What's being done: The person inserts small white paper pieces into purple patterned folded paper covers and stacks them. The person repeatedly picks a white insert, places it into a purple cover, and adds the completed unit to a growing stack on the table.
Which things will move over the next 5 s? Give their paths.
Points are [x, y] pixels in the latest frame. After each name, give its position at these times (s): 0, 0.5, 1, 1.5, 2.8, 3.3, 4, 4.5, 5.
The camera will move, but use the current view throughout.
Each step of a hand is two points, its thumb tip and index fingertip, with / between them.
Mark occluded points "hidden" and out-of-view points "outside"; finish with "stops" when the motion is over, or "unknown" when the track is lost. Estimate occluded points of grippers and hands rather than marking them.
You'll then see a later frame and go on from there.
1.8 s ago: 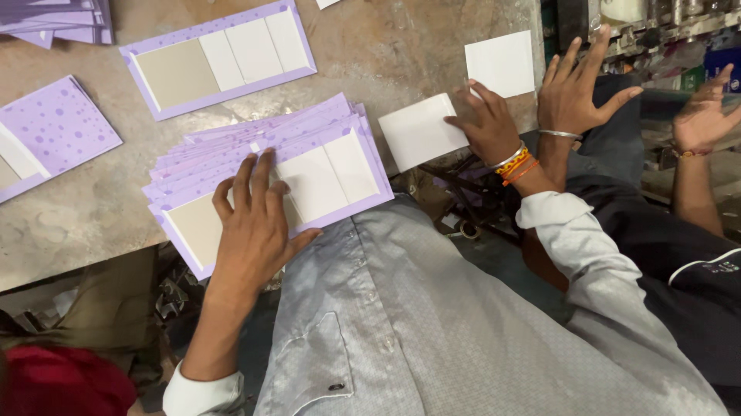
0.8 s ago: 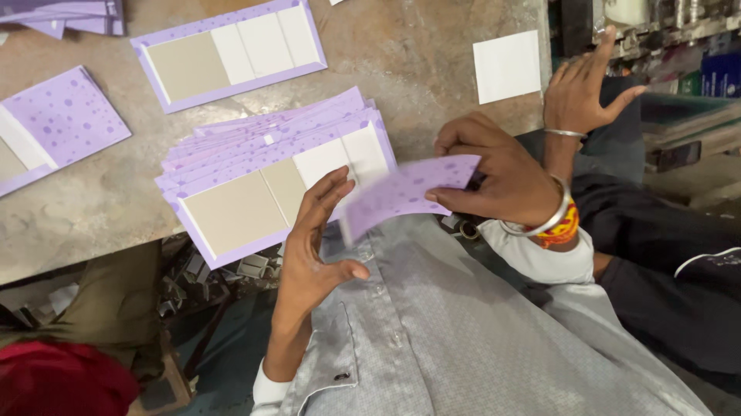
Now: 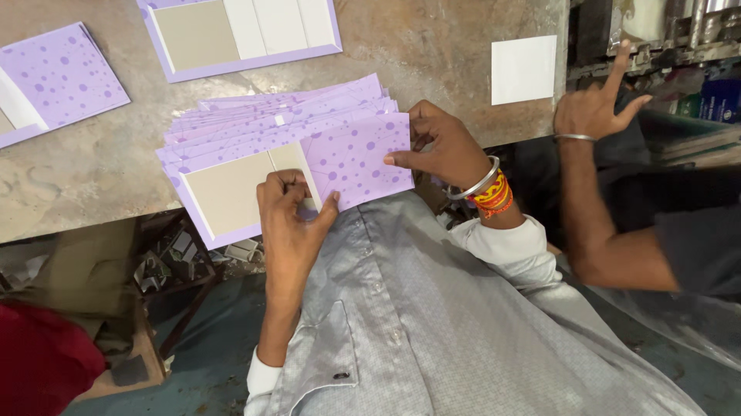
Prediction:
purple cover with grey and white panels: [240, 29] [240, 29] [240, 29] [240, 29] [240, 29] [240, 29] [249, 17] outside [289, 107]
left hand: [337, 199]/[316, 192] [333, 198]/[312, 193] [333, 196]/[311, 191] [334, 195]/[311, 192] [342, 196]/[282, 133] [318, 186]/[263, 128] [219, 192]/[151, 181] [187, 179]/[98, 166] [193, 120]/[73, 84]
right hand: [389, 162]/[391, 143] [386, 158]/[405, 146] [388, 158]/[406, 144] [387, 154]/[411, 119] [388, 123]/[409, 93] [432, 130]/[443, 96] [334, 57]/outside outside [436, 23]/outside

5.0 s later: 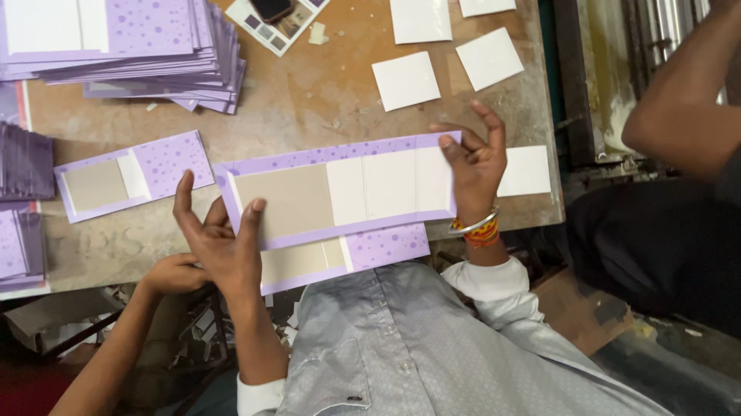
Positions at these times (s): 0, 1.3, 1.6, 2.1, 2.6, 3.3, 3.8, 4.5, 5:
purple dotted paper insert with white back: [523, 170] [523, 170] [523, 170] [524, 162] [514, 175] [483, 181] [380, 212] [367, 215] [369, 216]
purple cover with grey and white panels: [337, 192] [326, 238] [326, 233] [332, 228] [327, 230] [323, 228] stops
left hand: [262, 201]/[190, 176] [291, 268]/[214, 234] [362, 282]/[348, 232] [374, 268]/[353, 217] [386, 261]/[356, 215] [404, 258]/[357, 211] [346, 230]/[342, 224] [338, 231]/[325, 230] [341, 232]/[326, 231]
right hand: [440, 139]/[472, 103] [456, 186]/[476, 152] [571, 180]/[554, 143] [557, 174]/[549, 164] [549, 177]/[564, 179] [513, 188]/[521, 186] [416, 207]/[420, 198] [395, 210]/[409, 205] [396, 209]/[417, 189]

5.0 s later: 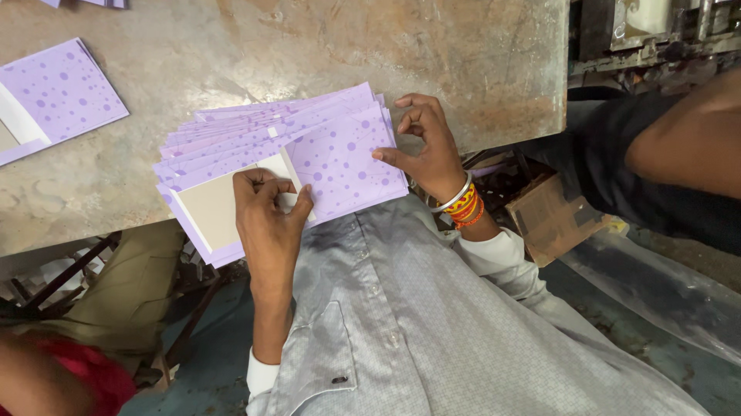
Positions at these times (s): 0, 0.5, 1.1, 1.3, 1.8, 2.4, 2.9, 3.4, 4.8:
purple dotted paper insert with white back: [345, 165] [343, 165] [342, 163] [343, 163] [348, 163] [347, 169] [346, 178] [345, 191] [406, 157]
purple cover with grey and white panels: [285, 186] [286, 186] [286, 185] [287, 184] [292, 183] [289, 188] [280, 218] [280, 218] [351, 172]
left hand: [310, 191]/[292, 192] [309, 193]/[289, 196] [308, 190]/[265, 181] [332, 184]/[283, 159] [401, 186]/[359, 128] [390, 175]/[361, 126] [370, 300]/[337, 158] [430, 287]/[403, 188] [333, 172]/[314, 109]
right hand: [377, 155]/[402, 128] [376, 157]/[401, 127] [383, 148]/[402, 119] [394, 117]/[412, 101] [376, 112]/[397, 80] [430, 215]/[436, 155] [350, 236]/[350, 180] [475, 122]/[475, 33] [447, 163]/[469, 137]

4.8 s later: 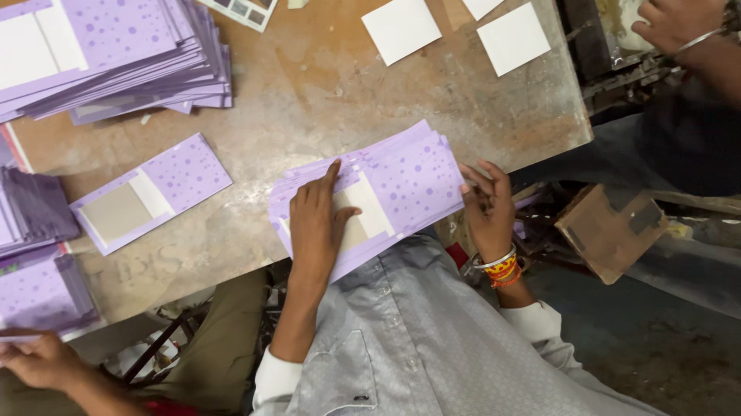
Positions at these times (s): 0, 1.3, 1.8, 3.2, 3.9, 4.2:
purple dotted paper insert with white back: hidden [425, 189] [403, 200] [394, 216] hidden hidden
purple dotted paper insert with white back: [415, 188] [202, 251] stops
purple cover with grey and white panels: [370, 208] [175, 266] stops
stack of purple dotted covers: [355, 168] [355, 168] [360, 217] [336, 221] [336, 212] [335, 210]
left hand: [359, 212]/[335, 162] [286, 248]/[249, 220] [320, 246]/[249, 229] [294, 246]/[197, 239] [304, 273]/[177, 263] [301, 272]/[212, 235]
right hand: [464, 190]/[481, 164] [480, 167]/[480, 144] [383, 245]/[403, 168] [397, 213]/[427, 138] [427, 220]/[478, 113] [443, 209]/[435, 117]

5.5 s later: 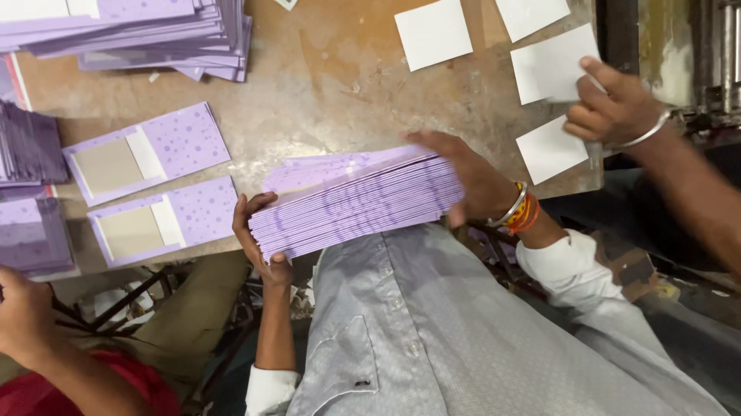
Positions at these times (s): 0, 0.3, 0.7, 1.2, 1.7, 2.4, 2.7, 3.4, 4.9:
stack of purple dotted covers: [354, 205] [353, 214] [348, 197] [322, 92] [323, 107] [320, 117] stops
stack of purple dotted covers: [318, 169] [318, 169] [318, 169] [318, 169] [318, 169] [358, 206] [362, 207] [359, 216] [350, 217]
left hand: [283, 258]/[242, 198] [279, 277]/[242, 206] [275, 255]/[225, 200] [232, 67]/[222, 82] [240, 93]/[188, 91] [294, 206]/[260, 191] [313, 225]/[266, 202] [328, 249]/[247, 208] [262, 238]/[264, 193]
right hand: [452, 229]/[421, 138] [460, 230]/[462, 144] [423, 208]/[453, 126] [393, 61]/[414, 61] [386, 89]/[420, 70] [437, 176]/[451, 156] [425, 181]/[454, 151] [434, 201]/[472, 144] [453, 224]/[462, 146]

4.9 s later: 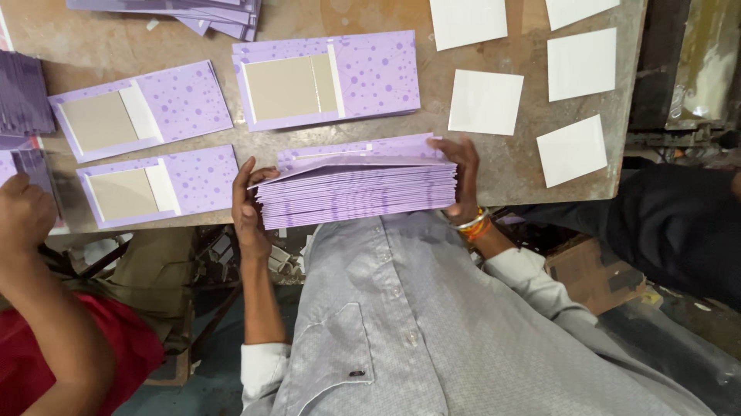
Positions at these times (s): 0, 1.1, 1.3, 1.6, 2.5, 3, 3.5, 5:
stack of purple dotted covers: [357, 193] [350, 196] [348, 196] [350, 196] [354, 198] [348, 171] [331, 90] [324, 73]
stack of purple dotted covers: [359, 148] [359, 148] [359, 148] [359, 148] [359, 148] [359, 148] [359, 148] [365, 177]
left hand: [253, 208]/[258, 162] [267, 189]/[267, 161] [269, 187]/[273, 164] [271, 190]/[276, 167] [265, 194]/[275, 167] [281, 209]/[236, 168] [247, 75]/[183, 62] [321, 209]/[239, 172]
right hand: [451, 214]/[469, 135] [439, 166]/[434, 121] [411, 168]/[425, 124] [421, 160]/[441, 112] [443, 244]/[471, 155] [404, 193]/[447, 131] [423, 50]/[445, 28] [422, 207]/[467, 138]

